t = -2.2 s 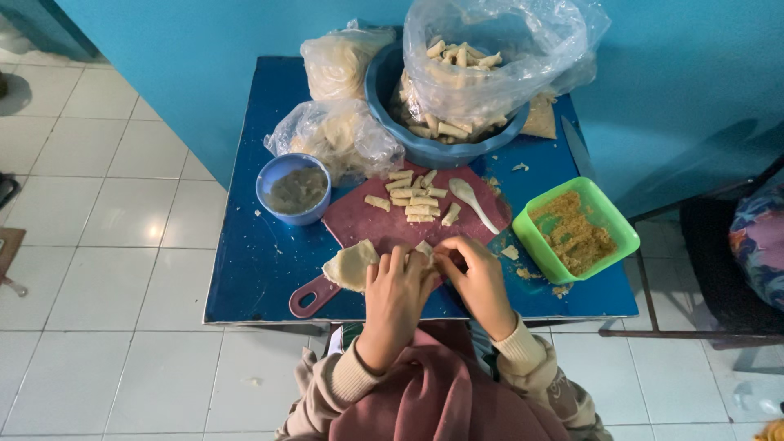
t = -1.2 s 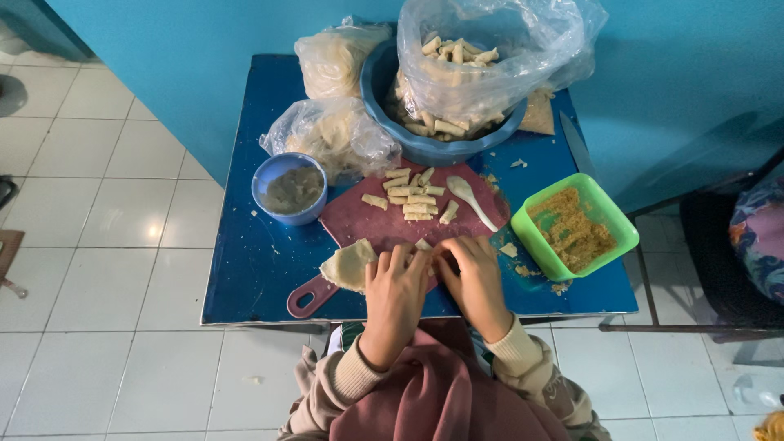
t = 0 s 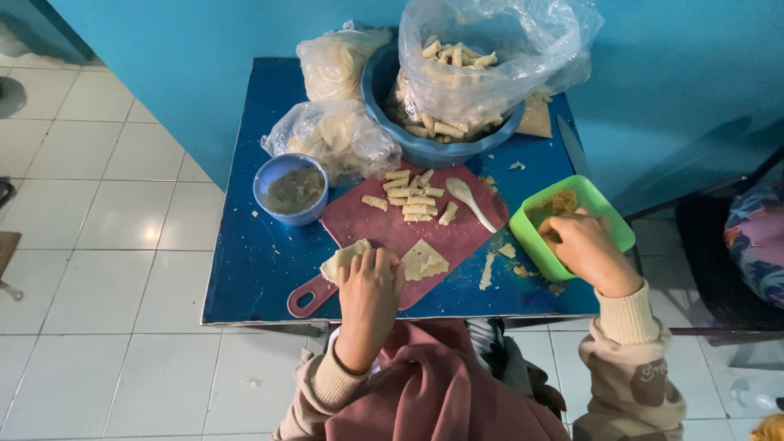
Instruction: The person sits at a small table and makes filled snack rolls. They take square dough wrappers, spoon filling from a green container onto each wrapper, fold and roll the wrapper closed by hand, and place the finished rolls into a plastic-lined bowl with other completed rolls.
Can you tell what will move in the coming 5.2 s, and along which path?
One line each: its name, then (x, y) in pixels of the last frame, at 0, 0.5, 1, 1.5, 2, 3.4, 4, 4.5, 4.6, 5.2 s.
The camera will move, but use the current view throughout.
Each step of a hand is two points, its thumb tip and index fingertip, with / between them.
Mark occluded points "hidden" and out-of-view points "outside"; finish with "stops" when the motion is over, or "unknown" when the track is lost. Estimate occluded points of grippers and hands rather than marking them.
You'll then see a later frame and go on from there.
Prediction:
left hand: (400, 267)/(392, 265) (401, 269)/(389, 264) (402, 269)/(389, 267) (400, 266)/(393, 265) (413, 260)/(407, 257) (421, 286)/(414, 267) (422, 265)/(412, 259) (418, 255)/(415, 244) (417, 256)/(415, 245) (415, 258)/(414, 251)
right hand: (544, 239)/(542, 235) (508, 234)/(508, 233) (423, 268)/(421, 254) (418, 266)/(420, 257) (432, 263)/(431, 254) (431, 272)/(426, 260) (431, 262)/(427, 257) (429, 263)/(427, 256) (429, 268)/(427, 255) (434, 261)/(433, 246)

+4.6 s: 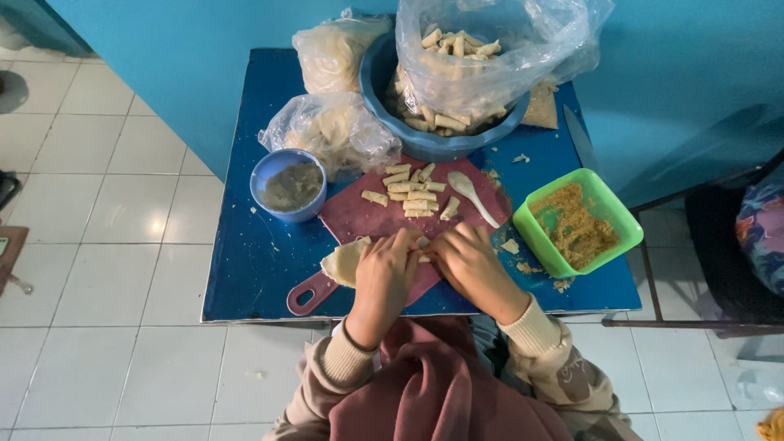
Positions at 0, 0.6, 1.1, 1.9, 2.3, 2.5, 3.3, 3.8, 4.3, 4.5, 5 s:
dough wrapper for a snack roll: (424, 250) (423, 247) (423, 243) (420, 247) (451, 184) (440, 176) hidden hidden hidden hidden hidden
bunch of finished snack rolls: (413, 191) (413, 191) (413, 191) (413, 191) (413, 191) (419, 190) (412, 190) (408, 189) (404, 172) (410, 150) outside
left hand: (419, 251)/(417, 240) (417, 253)/(415, 246) (416, 250)/(417, 232) (350, 257)/(347, 236) (368, 242)/(369, 216) (390, 197)/(400, 164) (403, 221)/(390, 174) (402, 217)/(396, 166) (401, 193)/(401, 174) (401, 179)/(400, 157) (463, 43)/(449, 31)
right hand: (431, 263)/(429, 250) (437, 256)/(435, 241) (437, 258)/(429, 238) (426, 252)/(425, 244) (458, 189)/(457, 179) (452, 173)/(446, 164) (426, 217)/(430, 159) (418, 218)/(408, 170) (404, 198)/(401, 168) (415, 182)/(401, 132) (467, 38)/(455, 1)

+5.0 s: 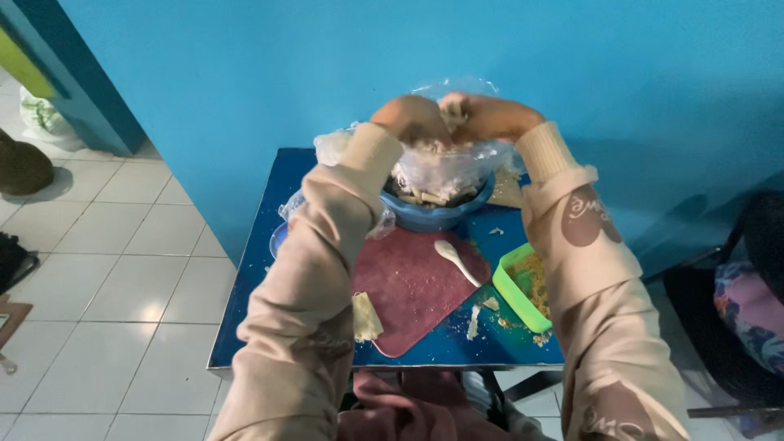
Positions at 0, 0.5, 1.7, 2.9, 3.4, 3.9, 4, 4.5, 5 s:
white plastic spoon: (453, 257) (453, 257) (453, 257) (450, 263) (436, 290) (441, 277) (432, 282) (438, 279) (449, 257)
dough wrapper for a snack roll: hidden hidden (366, 318) (413, 303) (417, 311) stops
left hand: (445, 145)/(435, 137) (449, 146)/(449, 111) (369, 319)/(363, 317) (414, 320)/(415, 313) (416, 334)/(417, 320) stops
right hand: (448, 141)/(437, 117) (449, 124)/(447, 95) (398, 343)/(389, 328) (458, 276)/(458, 257) (454, 301)/(436, 288) (448, 291)/(434, 281) (444, 295)/(428, 285) (449, 296)/(436, 284) (453, 279)/(449, 270)

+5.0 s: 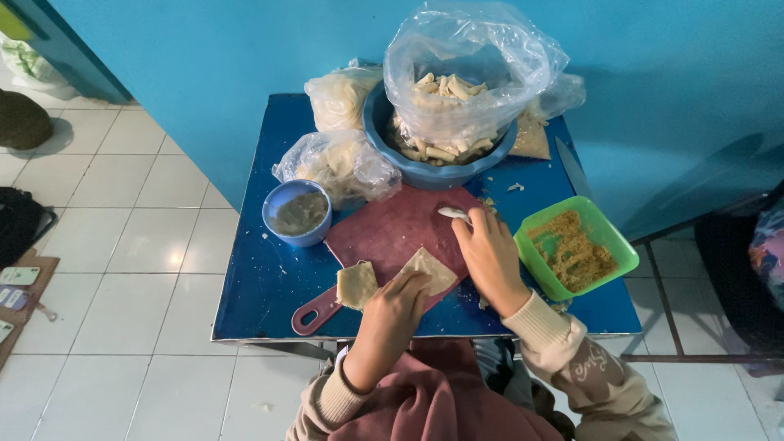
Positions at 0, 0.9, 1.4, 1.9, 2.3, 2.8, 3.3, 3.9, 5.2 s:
white plastic spoon: (461, 216) (448, 228) stops
left hand: (422, 291)/(426, 277) (402, 283)/(392, 273) (395, 277)/(389, 274) (399, 280)/(392, 276) (413, 289)/(397, 267) (415, 286)/(398, 265) (422, 284)/(412, 279) (425, 284)/(418, 272) (420, 267)/(415, 257)
right hand: (465, 237)/(461, 229) (554, 264)/(537, 248) (551, 253)/(547, 250) (456, 260)/(458, 255) (435, 286)/(426, 272) (426, 284)/(429, 275) (451, 278)/(458, 268) (436, 279)/(435, 268) (438, 275)/(435, 266)

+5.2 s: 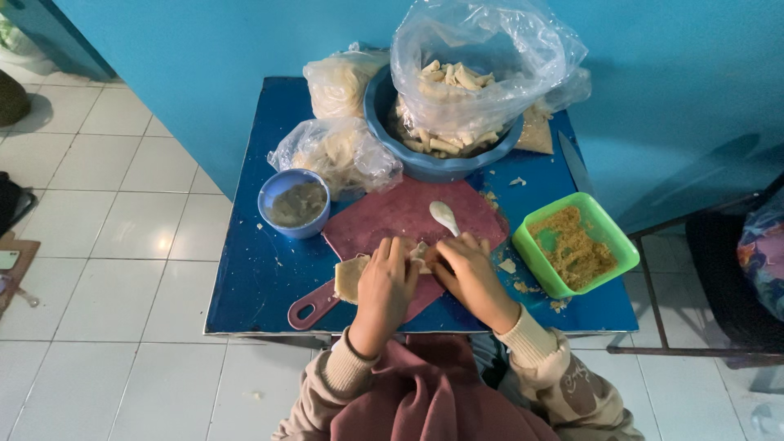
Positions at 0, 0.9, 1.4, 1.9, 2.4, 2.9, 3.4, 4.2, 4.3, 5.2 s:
white plastic spoon: (448, 222) (448, 222) (448, 222) (448, 222) (448, 222) (448, 222) (448, 222) (448, 219) (446, 219) (418, 251)
dough wrapper for a snack roll: (420, 257) (424, 250) (418, 243) (419, 217) (420, 188) stops
dough wrapper for a snack roll: hidden hidden hidden hidden (365, 278) (366, 277) (351, 268) (432, 265) (432, 269) (419, 273)
left hand: (418, 260)/(413, 250) (416, 257)/(414, 248) (373, 257)/(371, 234) (380, 296)/(376, 279) (381, 303)/(377, 286) (372, 290)/(374, 287) (329, 253)/(331, 247) (426, 256)/(419, 255) (437, 269)/(427, 266) (404, 274)/(398, 269)
right hand: (435, 268)/(433, 260) (434, 266)/(430, 253) (434, 256)/(424, 227) (416, 260)/(403, 234) (404, 287)/(395, 272) (399, 298)/(389, 289) (394, 310)/(379, 293) (455, 229)/(459, 210) (453, 231)/(458, 210) (443, 273)/(429, 254)

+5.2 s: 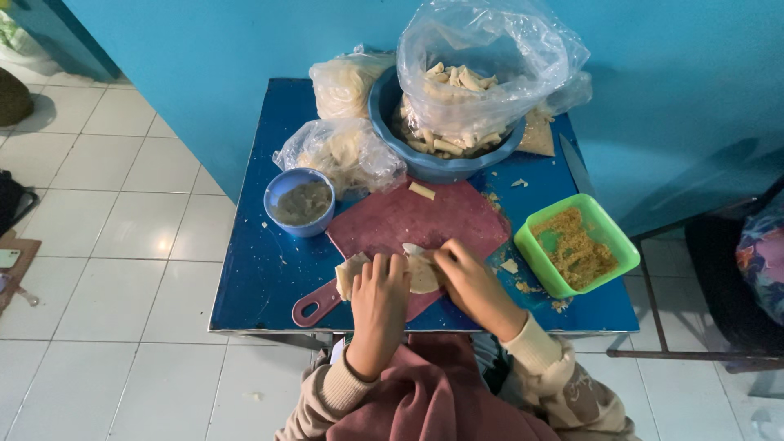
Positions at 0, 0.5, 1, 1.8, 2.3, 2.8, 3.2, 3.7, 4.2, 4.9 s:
white plastic spoon: (420, 251) (439, 234) (430, 250) (450, 219) (450, 226) stops
right hand: (445, 273)/(431, 255) (451, 253)/(432, 232) (441, 265)/(431, 251) (464, 238)/(456, 228) (570, 216)/(578, 222) (553, 260)/(542, 244) (553, 254)/(548, 243) (477, 258)/(481, 256) (426, 284)/(423, 271) (440, 278)/(446, 268)

